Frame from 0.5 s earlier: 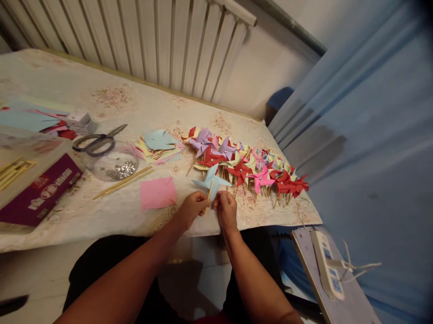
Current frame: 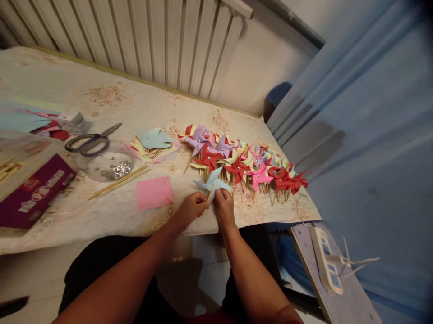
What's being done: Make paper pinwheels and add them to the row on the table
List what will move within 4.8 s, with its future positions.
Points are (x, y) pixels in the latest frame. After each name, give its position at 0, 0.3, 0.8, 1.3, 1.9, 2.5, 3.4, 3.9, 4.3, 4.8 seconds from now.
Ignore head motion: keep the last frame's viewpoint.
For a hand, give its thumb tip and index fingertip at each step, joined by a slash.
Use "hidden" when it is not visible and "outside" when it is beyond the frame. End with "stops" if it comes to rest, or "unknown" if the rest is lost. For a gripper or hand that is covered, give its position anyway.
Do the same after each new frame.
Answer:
light blue paper pinwheel on a stick: (214, 184) (215, 185) (214, 181) (211, 178) (205, 173) (206, 176) (204, 176) (200, 179) stops
left hand: (210, 203)/(205, 205) (211, 204)/(206, 205) (209, 199)/(206, 203) (206, 199)/(208, 199) (204, 197)/(205, 194) (204, 199)/(205, 197) (196, 185)/(198, 179) (198, 183)/(199, 177) (199, 183)/(200, 178) (199, 184)/(200, 181)

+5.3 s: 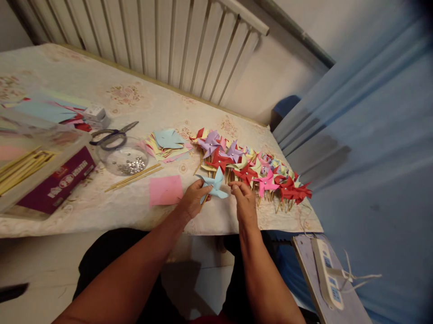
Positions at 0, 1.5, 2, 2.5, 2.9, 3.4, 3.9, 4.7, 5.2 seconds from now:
light blue paper pinwheel on a stick: (215, 184) (217, 190) (215, 192) (215, 193) (217, 188) (214, 185) stops
left hand: (214, 187)/(213, 184) (216, 193)/(215, 192) (216, 194)/(215, 194) (217, 195)/(216, 194) (215, 190)/(215, 188) (214, 187)/(213, 185) (213, 187)/(213, 186) (213, 187)/(210, 189) (212, 187)/(210, 188)
right hand: (234, 186)/(230, 184) (229, 180)/(224, 171) (223, 183)/(218, 174) (224, 186)/(218, 176) (247, 190)/(244, 185) (232, 192)/(225, 189) (231, 197)/(226, 189) (204, 202)/(203, 204) (206, 204)/(206, 206)

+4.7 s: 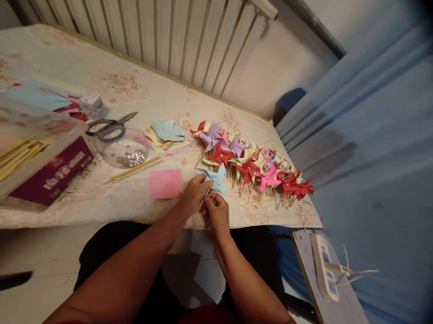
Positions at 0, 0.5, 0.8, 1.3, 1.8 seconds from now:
light blue paper pinwheel on a stick: (215, 179) (215, 181) (223, 179) (228, 179) (229, 180)
left hand: (215, 182)/(211, 183) (214, 181)/(211, 182) (214, 179)/(215, 184) (220, 193)/(218, 193) (220, 194)/(217, 195)
right hand: (206, 196)/(204, 198) (207, 198)/(207, 200) (215, 196)/(215, 197) (221, 196)/(220, 196) (222, 195)/(220, 195)

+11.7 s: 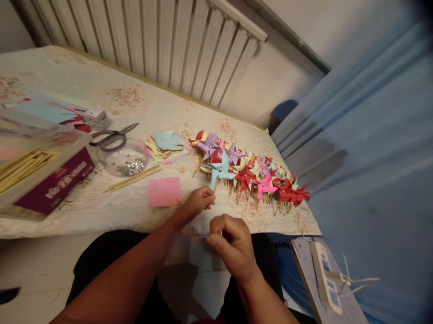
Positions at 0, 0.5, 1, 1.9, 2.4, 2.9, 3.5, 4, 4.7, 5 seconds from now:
light blue paper pinwheel on a stick: (220, 170) (225, 176) (229, 183) (221, 187) (221, 186) (221, 186) (226, 194) (232, 215) (233, 218) (237, 217)
left hand: (215, 198)/(213, 199) (217, 203)/(215, 203) (219, 207)/(217, 205) (218, 203)/(216, 204) (219, 204)/(217, 206) (220, 204)/(217, 205) (209, 220)/(204, 220) (231, 250)/(225, 246) (239, 249)/(230, 250) (242, 246)/(232, 247)
right hand: (209, 234)/(214, 246) (219, 201)/(217, 200) (222, 202)/(220, 205) (217, 208)/(216, 208) (218, 208)/(216, 209) (218, 207)/(217, 207) (223, 221)/(224, 217) (231, 250)/(230, 242) (232, 252)/(230, 240) (234, 249)/(232, 236)

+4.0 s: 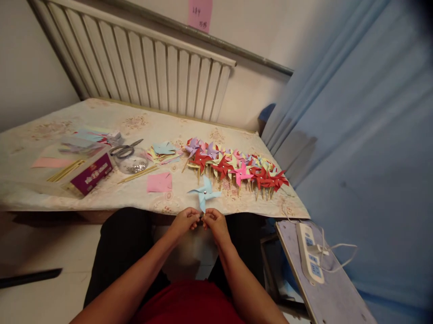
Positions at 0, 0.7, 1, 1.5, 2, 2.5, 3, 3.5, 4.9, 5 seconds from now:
light blue paper pinwheel on a stick: (204, 193) (206, 194) (210, 194) (211, 186) (203, 180) (203, 182) (203, 181) (204, 181) (204, 182) (207, 182)
left hand: (201, 215)/(200, 216) (209, 216)/(203, 218) (212, 214)/(206, 217) (212, 206)/(207, 209) (205, 198)/(200, 201) (204, 199)/(200, 202) (205, 199)/(200, 202) (205, 198)/(200, 201) (206, 199)/(201, 202) (209, 199)/(204, 202)
right hand: (204, 217)/(204, 213) (205, 219)/(204, 211) (207, 217)/(207, 210) (219, 210)/(218, 205) (243, 194)/(242, 195) (239, 192)/(240, 194) (239, 192)/(239, 194) (240, 191)/(240, 193) (228, 199)/(225, 200) (225, 200)/(222, 200)

